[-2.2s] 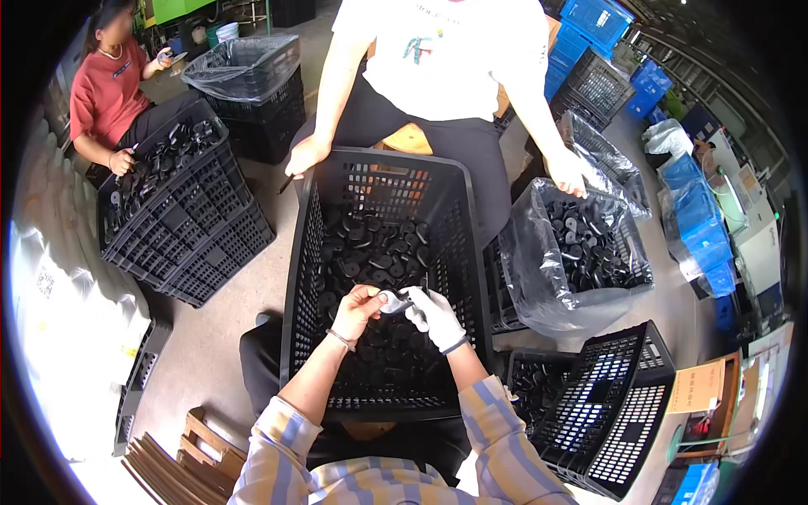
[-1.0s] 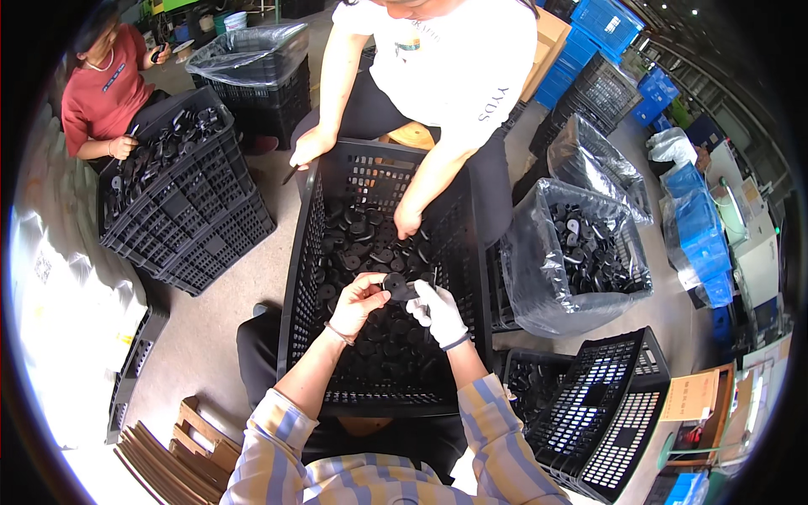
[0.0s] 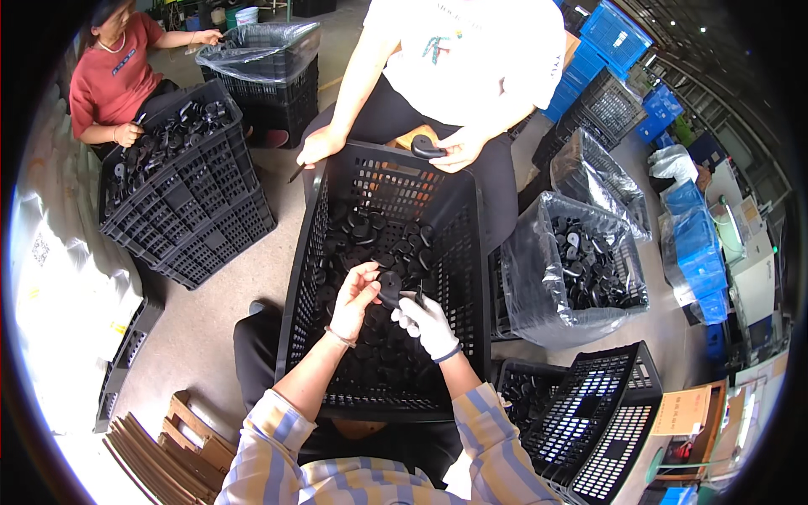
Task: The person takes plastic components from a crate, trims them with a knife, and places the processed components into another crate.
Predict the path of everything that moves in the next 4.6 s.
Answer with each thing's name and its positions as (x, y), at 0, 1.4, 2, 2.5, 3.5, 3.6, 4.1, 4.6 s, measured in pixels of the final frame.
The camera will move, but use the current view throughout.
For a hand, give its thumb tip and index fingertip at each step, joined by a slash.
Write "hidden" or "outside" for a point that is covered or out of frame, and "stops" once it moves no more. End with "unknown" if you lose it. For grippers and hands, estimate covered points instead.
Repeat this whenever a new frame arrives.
black-handled trimming knife: (419, 295) hidden (377, 307) (418, 302) (414, 304) (417, 302) (406, 290) (427, 281)
black plastic component: hidden hidden hidden hidden hidden hidden (380, 302) (399, 296)
left hand: (376, 283)/(376, 265) (340, 273)/(345, 268) (379, 344)/(374, 342) (339, 362)/(336, 346) (371, 386)/(364, 369) (366, 374)/(361, 364) (366, 290)/(378, 290) (386, 304)/(389, 292)
right hand: (404, 302)/(396, 298) (618, 428)/(604, 409) (370, 314)/(364, 314) (417, 281)/(407, 281) (412, 276)/(407, 278) (416, 275)/(412, 277) (391, 299)/(390, 305) (417, 285)/(404, 289)

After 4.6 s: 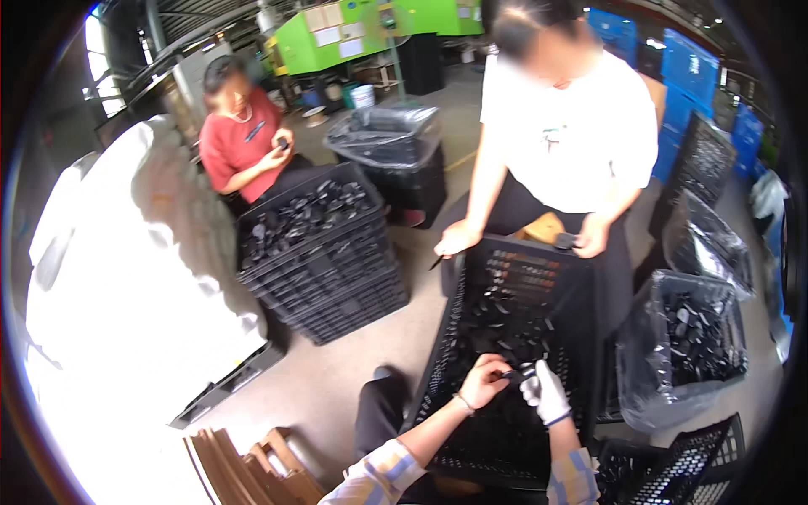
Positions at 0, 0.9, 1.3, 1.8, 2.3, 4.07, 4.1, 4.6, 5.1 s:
black-handled trimming knife: (545, 361) hidden hidden (539, 369) (540, 367) (546, 361) (546, 361) (528, 367) (544, 368)
black plastic component: (519, 374) (523, 366) (522, 364) (512, 366) (514, 362) (519, 366) (519, 366) (498, 368) (520, 361)
left hand: (507, 380)/(511, 370) (519, 372)/(517, 369) (518, 366)/(516, 364) (507, 377)/(510, 368) (505, 372)/(507, 358) (506, 373)/(513, 360) (506, 372)/(513, 360) (490, 369)/(492, 351) (479, 343)/(485, 346)
right hand: (536, 365)/(524, 368) (535, 369)/(527, 367) (533, 369)/(527, 371) (529, 371)/(523, 371) (529, 370)/(522, 372) (536, 370)/(540, 348) (536, 369)/(540, 348) (513, 372)/(512, 369) (530, 371)/(530, 366)

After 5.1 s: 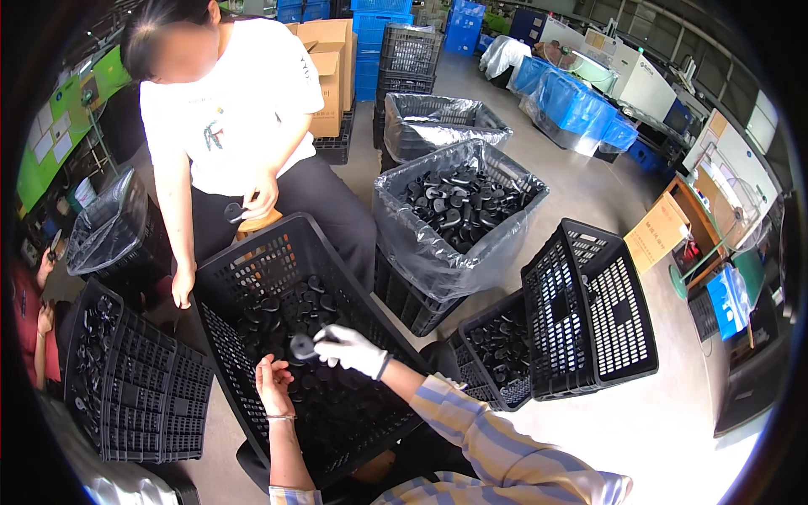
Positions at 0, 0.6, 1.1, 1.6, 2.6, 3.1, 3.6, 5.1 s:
black-handled trimming knife: (328, 335) (410, 316) (386, 346) (378, 340) (329, 364) (332, 342) (334, 338) (336, 335)
black plastic component: (303, 346) (376, 311) (355, 356) hidden hidden hidden hidden hidden
black plastic component: hidden hidden hidden hidden hidden (312, 379) (312, 360) (313, 359)
left hand: (262, 359)/(272, 356) (268, 357)/(277, 356) (268, 357)/(278, 356) (285, 362)/(291, 362) (312, 422)/(297, 415) (302, 372)/(304, 361) (301, 372)/(290, 364) (307, 371)/(305, 358)
right hand: (317, 347)/(316, 342) (392, 319)/(397, 303) (373, 352)/(369, 356) (366, 305)/(349, 311) (319, 332)/(304, 335) (317, 345)/(315, 344) (320, 352)/(316, 346) (324, 348)/(318, 338)

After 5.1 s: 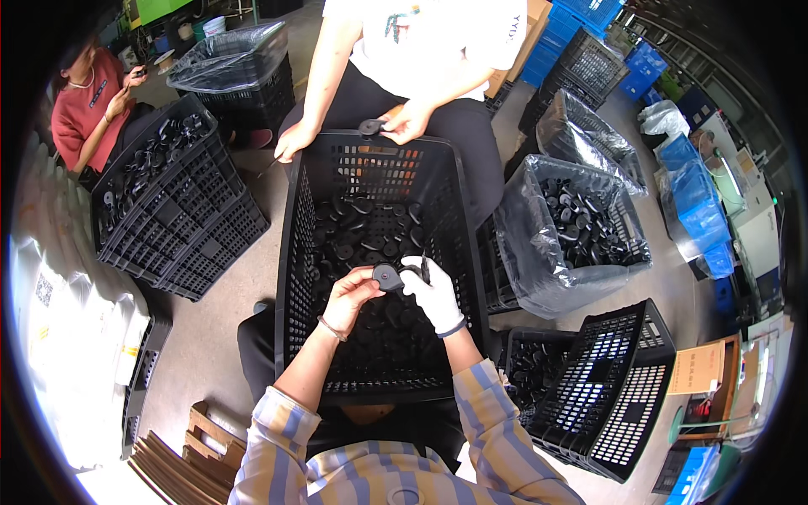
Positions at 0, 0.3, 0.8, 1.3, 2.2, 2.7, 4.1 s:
black-handled trimming knife: (424, 269) (427, 269) (425, 271) (418, 270) (409, 280) (412, 268) (388, 277)
black plastic component: (388, 278) (390, 277) (392, 289) (373, 270) (365, 268) (363, 265) (345, 257)
left hand: (375, 285)/(381, 272) (372, 280)/(374, 271) (377, 285)/(386, 271) (369, 284)/(368, 267) (363, 268)/(367, 262) (363, 268)/(362, 260) (345, 265)/(338, 248)
right hand: (406, 274)/(405, 262) (409, 272)/(409, 261) (408, 271)/(409, 260) (413, 275)/(405, 275) (408, 284)/(406, 285) (414, 281)/(410, 276) (400, 295)/(394, 280)

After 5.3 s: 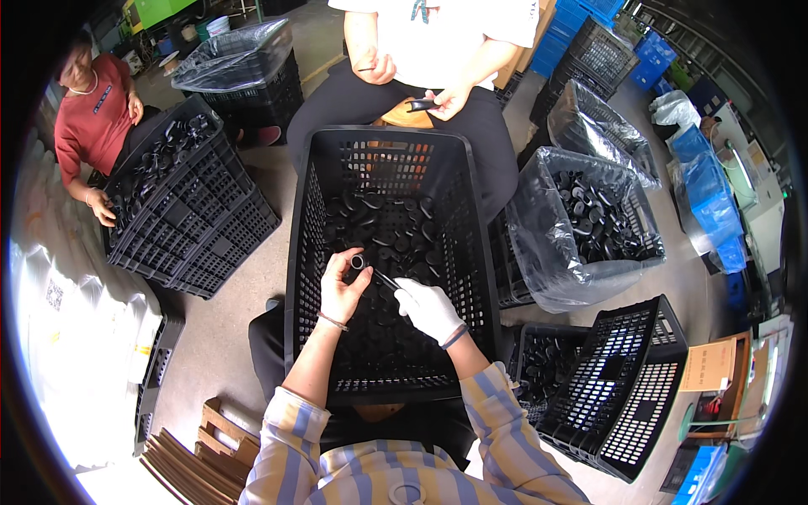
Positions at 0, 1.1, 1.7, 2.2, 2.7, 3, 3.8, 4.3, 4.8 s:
black-handled trimming knife: (388, 282) (406, 289) (410, 288) (406, 285) (410, 285) (411, 289) (404, 284) (399, 287) (404, 301)
black plastic component: (356, 265) (386, 263) (384, 270) (384, 260) (383, 264) (386, 266) (380, 262) (379, 262) (386, 270)
left hand: (368, 271)/(360, 250) (386, 284)/(381, 245) (384, 294)/(385, 256) (382, 285)/(380, 248) (382, 289)/(378, 248) (383, 293)/(381, 251) (384, 287)/(376, 248) stops
right hand: (400, 294)/(395, 283) (413, 291)/(398, 292) (417, 299)/(407, 290) (414, 298)/(401, 287) (418, 299)/(403, 290) (419, 300)/(405, 291) (411, 296)/(406, 281) (409, 297)/(404, 283) (413, 298)/(395, 310)

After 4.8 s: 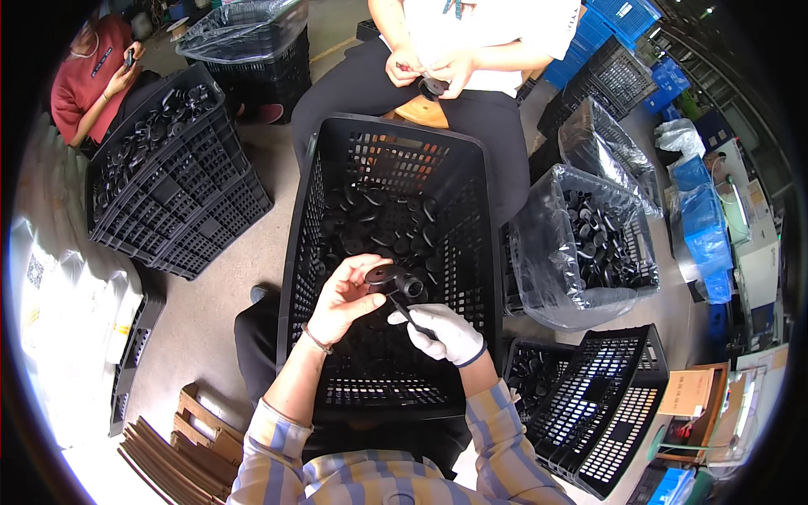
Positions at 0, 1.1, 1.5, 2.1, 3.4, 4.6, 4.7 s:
black-handled trimming knife: (407, 313) (439, 263) (436, 261) (442, 268) hidden (398, 271) (392, 271)
black plastic component: (393, 282) (414, 286) (410, 292) (410, 297) (383, 280) hidden hidden
left hand: (383, 301)/(379, 258) (399, 293)/(404, 287) (398, 294)/(402, 289) (404, 297)/(399, 302) (372, 286)/(373, 280) (371, 319)/(370, 314) (358, 333)/(355, 328)
right hand: (416, 311)/(395, 321) (433, 276)/(429, 283) (426, 278)/(428, 284) (423, 280)/(430, 286) (400, 296)/(408, 279) (413, 282)/(396, 284) (394, 286)/(376, 288)

